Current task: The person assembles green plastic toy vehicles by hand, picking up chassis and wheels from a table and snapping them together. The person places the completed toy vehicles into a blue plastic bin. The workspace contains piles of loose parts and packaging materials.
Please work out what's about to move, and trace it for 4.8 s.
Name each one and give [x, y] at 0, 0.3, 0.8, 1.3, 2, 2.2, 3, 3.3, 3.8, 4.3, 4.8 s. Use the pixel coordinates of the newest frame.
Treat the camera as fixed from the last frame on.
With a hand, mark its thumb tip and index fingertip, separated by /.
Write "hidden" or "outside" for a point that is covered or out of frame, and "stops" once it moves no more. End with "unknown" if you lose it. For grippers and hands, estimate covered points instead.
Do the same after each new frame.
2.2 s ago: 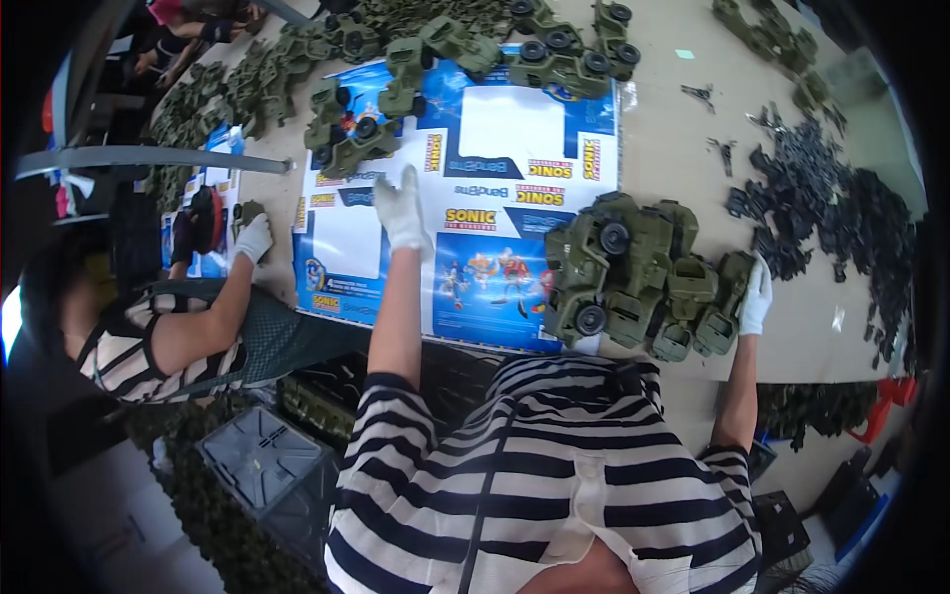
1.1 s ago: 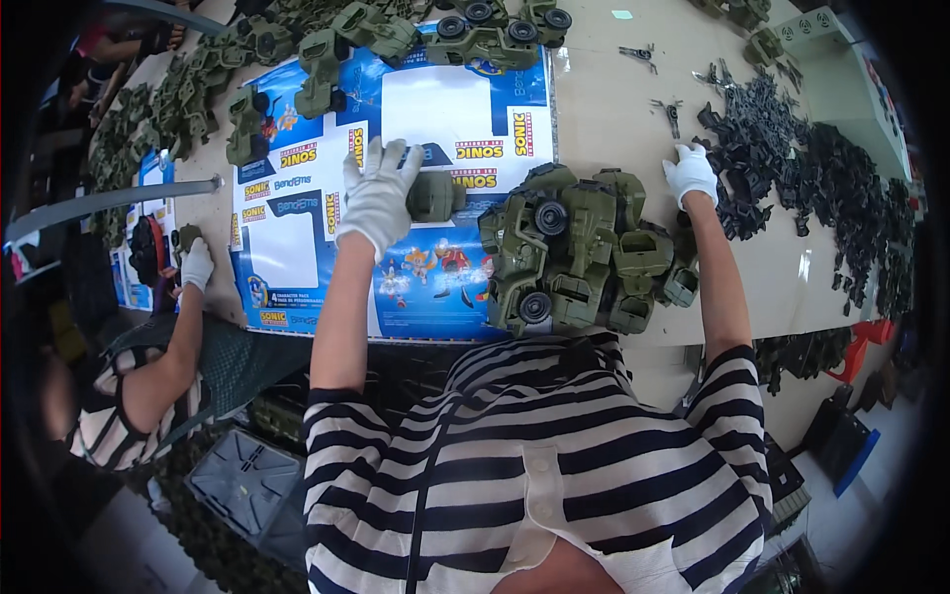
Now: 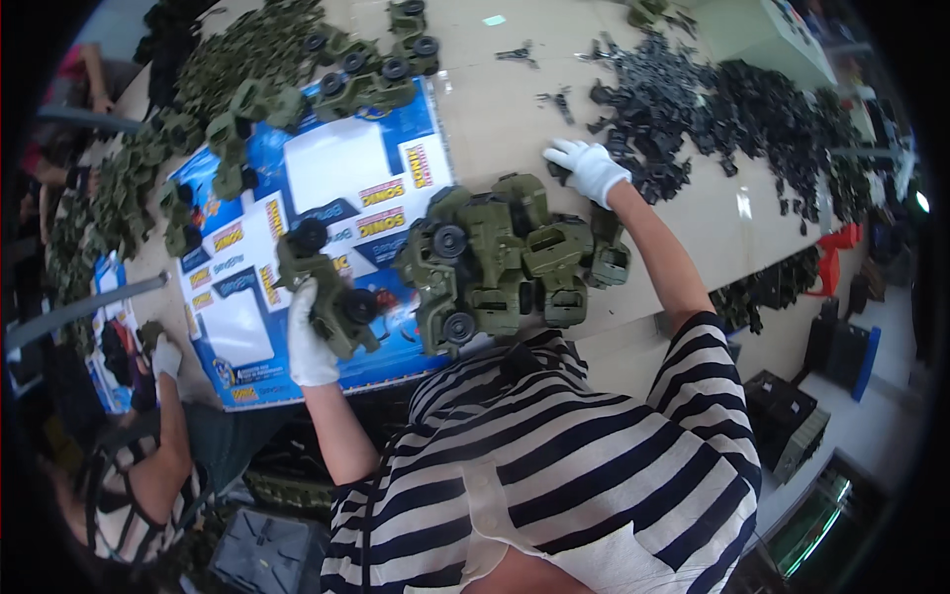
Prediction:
green toy vehicle: [327, 290] [412, 328] [436, 354] [436, 352] [421, 372] [428, 374] [385, 291] [374, 291] stops
green toy vehicle: hidden [349, 228] [349, 228] [349, 228] [349, 228] [349, 228] [349, 228] [349, 228] [329, 185] [301, 234] [434, 348]
small black plastic part: [560, 168] [513, 153] [446, 244] [448, 248] [398, 303] [402, 310] hidden hidden hidden hidden hidden
small black plastic part: hidden hidden hidden hidden hidden hidden hidden [616, 138] [550, 144] [544, 140] [457, 211]
left hand: [309, 286]/[323, 267] [407, 334]/[392, 284] [450, 353]/[435, 286] [448, 347]/[438, 283] [423, 378]/[380, 290] [409, 356]/[380, 300] [361, 248]/[350, 244] [362, 196]/[310, 149] [355, 198]/[311, 152] [319, 216]/[296, 187] [453, 350]/[422, 274]
right hand: [569, 179]/[554, 151] [523, 177]/[509, 142] [474, 257]/[442, 234] [480, 265]/[441, 238] [421, 330]/[397, 287] [408, 325]/[396, 300] [585, 185]/[590, 182] [623, 139]/[620, 123] [546, 137]/[561, 130] [538, 143]/[547, 146] [475, 227]/[445, 195]

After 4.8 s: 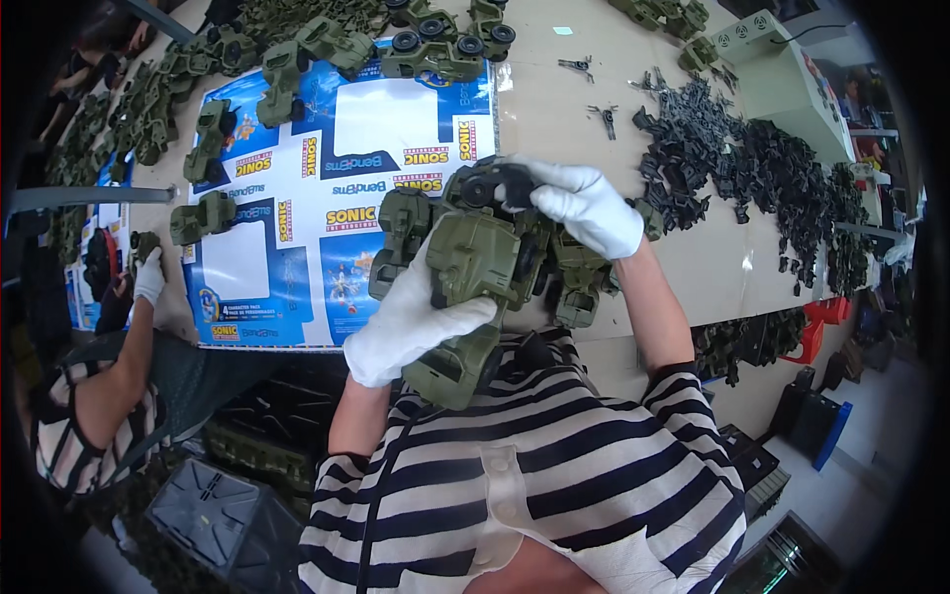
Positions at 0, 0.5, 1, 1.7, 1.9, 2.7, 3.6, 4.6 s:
green toy vehicle: [466, 304] [472, 323] [496, 311] [482, 339] [479, 337] [398, 264] [433, 202] [433, 202]
green toy vehicle: [203, 217] [203, 217] [203, 217] [203, 217] [203, 217] [197, 219] [322, 190] [458, 306]
small black plastic part: [508, 184] [503, 216] [506, 224] [482, 281] [476, 274] hidden [433, 150] [433, 150]
small black plastic part: hidden hidden hidden hidden hidden hidden [643, 156] [521, 214]
left hand: [489, 307]/[469, 229] [499, 313]/[488, 251] [526, 303]/[459, 221] [483, 351]/[469, 250] [481, 314]/[461, 253] [208, 200]/[196, 237] [333, 175]/[330, 172] [484, 310]/[471, 224]
right hand: [534, 195]/[508, 163] [533, 236]/[497, 201] [542, 205]/[496, 214] [474, 352]/[488, 252] [475, 307]/[484, 253] [406, 218]/[408, 195] [631, 156]/[646, 160] [554, 207]/[508, 199]

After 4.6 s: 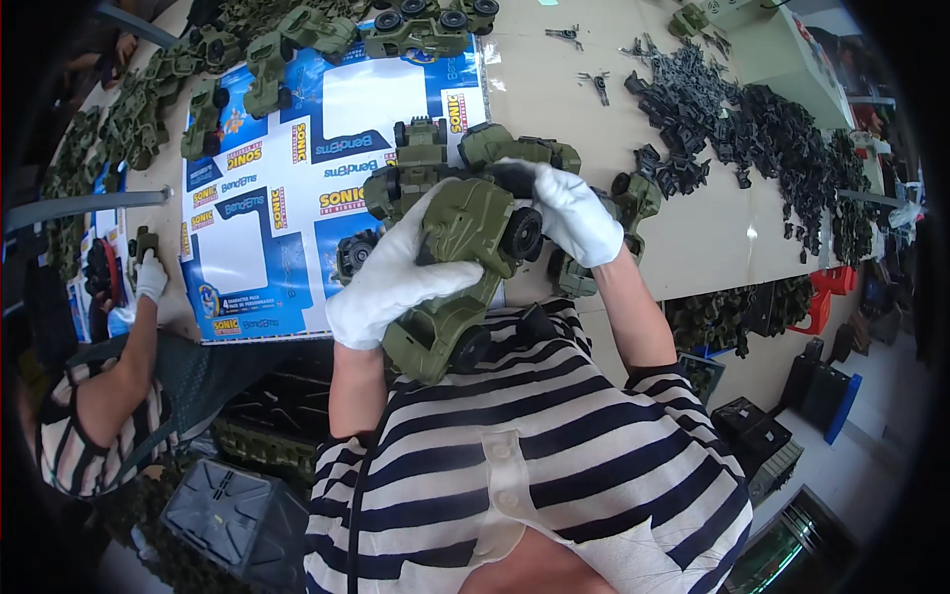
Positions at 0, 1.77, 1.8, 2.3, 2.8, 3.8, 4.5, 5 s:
green toy vehicle: [358, 260] [358, 260] [358, 260] [368, 287] [374, 290] [404, 175] [457, 175] [507, 175]
green toy vehicle: [453, 275] [508, 288] [507, 289] [548, 253] [615, 237] [632, 220] stops
small black plastic part: [512, 177] [507, 191] [505, 191] [547, 166] [628, 164] hidden hidden hidden
left hand: [480, 276]/[462, 192] [509, 221]/[486, 172] [507, 218]/[486, 174] [384, 280]/[338, 259] [396, 288]/[353, 243] [384, 164]/[391, 153] [447, 160]/[459, 152] [486, 182]/[490, 164]
right hand: [545, 166]/[498, 163] [514, 214]/[512, 176] [516, 214]/[512, 177] [563, 176]/[556, 158] [642, 175]/[638, 160] [549, 215]/[582, 182] [541, 171]/[552, 162] [551, 171]/[553, 144]

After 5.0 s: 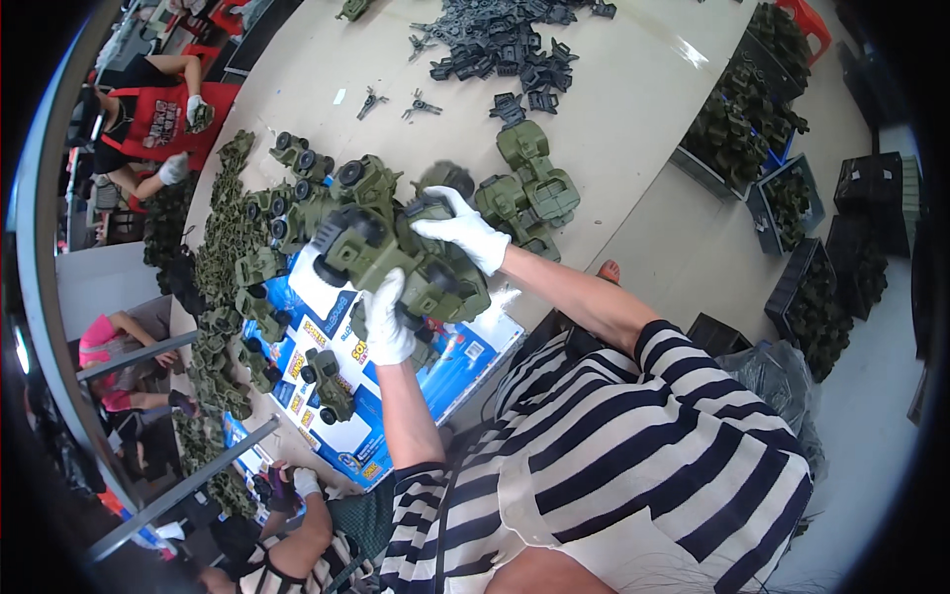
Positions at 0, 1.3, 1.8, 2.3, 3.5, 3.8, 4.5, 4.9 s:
bunch of green toy vehicles: [423, 255] [517, 230] [695, 181] [795, 220] [778, 209] stops
green toy vehicle: hidden hidden hidden hidden [872, 196] [872, 196] [872, 196] [839, 193]
left hand: [387, 282]/[386, 263] [500, 236]/[505, 232] [738, 156]/[727, 159] [823, 196]/[820, 199] [750, 198]/[737, 201] [768, 208]/[758, 210] [815, 231]/[818, 207] [811, 216]/[811, 200]
right hand: [417, 228]/[423, 194] [551, 188]/[543, 186] [764, 178]/[745, 164] [830, 226]/[822, 219] [789, 224]/[784, 231] [803, 256]/[799, 262] [829, 215]/[830, 208] [826, 212]/[827, 212]

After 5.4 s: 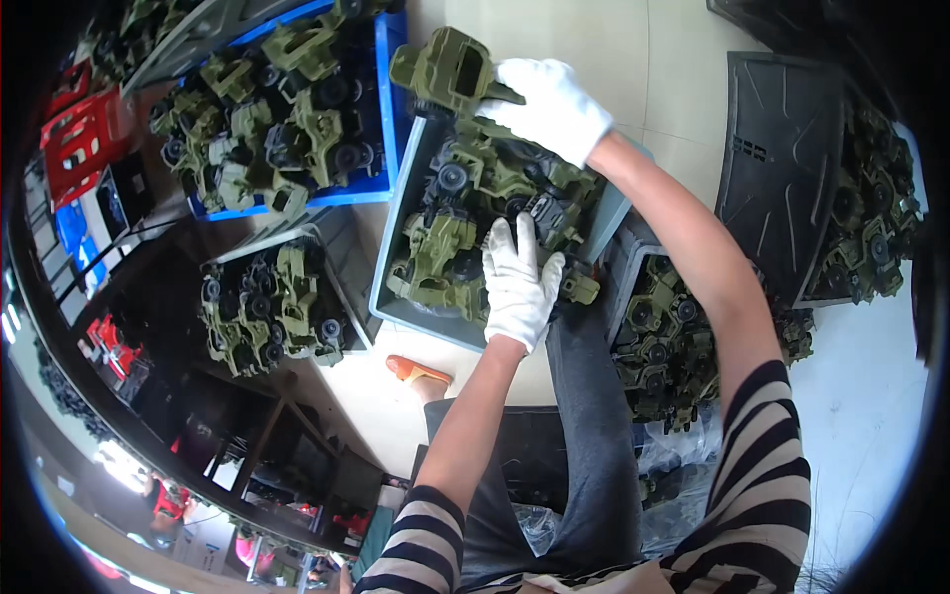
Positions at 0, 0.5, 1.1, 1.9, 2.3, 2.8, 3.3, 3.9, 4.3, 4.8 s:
green toy vehicle: [450, 77] [187, 493] hidden hidden hidden hidden hidden hidden hidden hidden
left hand: [556, 259]/[520, 217] [448, 443]/[444, 424] [279, 518]/[281, 501] [258, 526]/[266, 513] [249, 525]/[251, 516] [265, 530]/[266, 524] [294, 531]/[297, 526] [293, 529]/[294, 520] [293, 546]/[292, 536] [280, 535]/[283, 523]
right hand: [482, 107]/[497, 85] [518, 165]/[545, 136] [266, 500]/[265, 483] [222, 509]/[222, 510] [244, 515]/[237, 509] [247, 514]/[240, 501] [265, 530]/[253, 522] [248, 516]/[242, 499] [255, 516]/[253, 502] [252, 516]/[253, 502]

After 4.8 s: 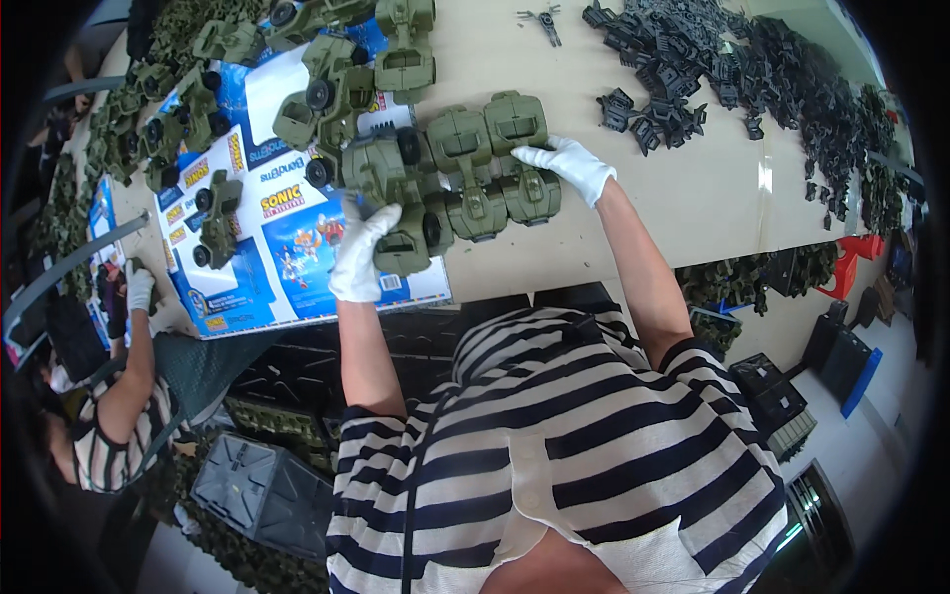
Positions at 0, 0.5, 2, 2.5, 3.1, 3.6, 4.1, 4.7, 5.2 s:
green toy vehicle: [522, 156] [559, 203] [713, 368] hidden hidden hidden hidden hidden hidden
green toy vehicle: [466, 172] [495, 202] [705, 358] hidden hidden hidden hidden hidden hidden
green toy vehicle: [393, 203] [409, 222] [692, 353] [668, 334] [682, 329] [692, 326] [696, 328] hidden hidden
left hand: [389, 210]/[366, 187] [399, 251]/[396, 216] [688, 359]/[684, 356] [668, 338]/[659, 334] [678, 334]/[675, 332] [691, 325]/[686, 323] [684, 354]/[686, 341] [674, 345]/[667, 332] [615, 271]/[601, 254]
right hand: [515, 150]/[517, 146] [557, 214]/[530, 184] [715, 374]/[708, 367] [728, 344]/[732, 343] [675, 347]/[676, 348] [673, 350]/[672, 351] [666, 372]/[661, 372] [686, 331]/[680, 328] [673, 283]/[664, 272]

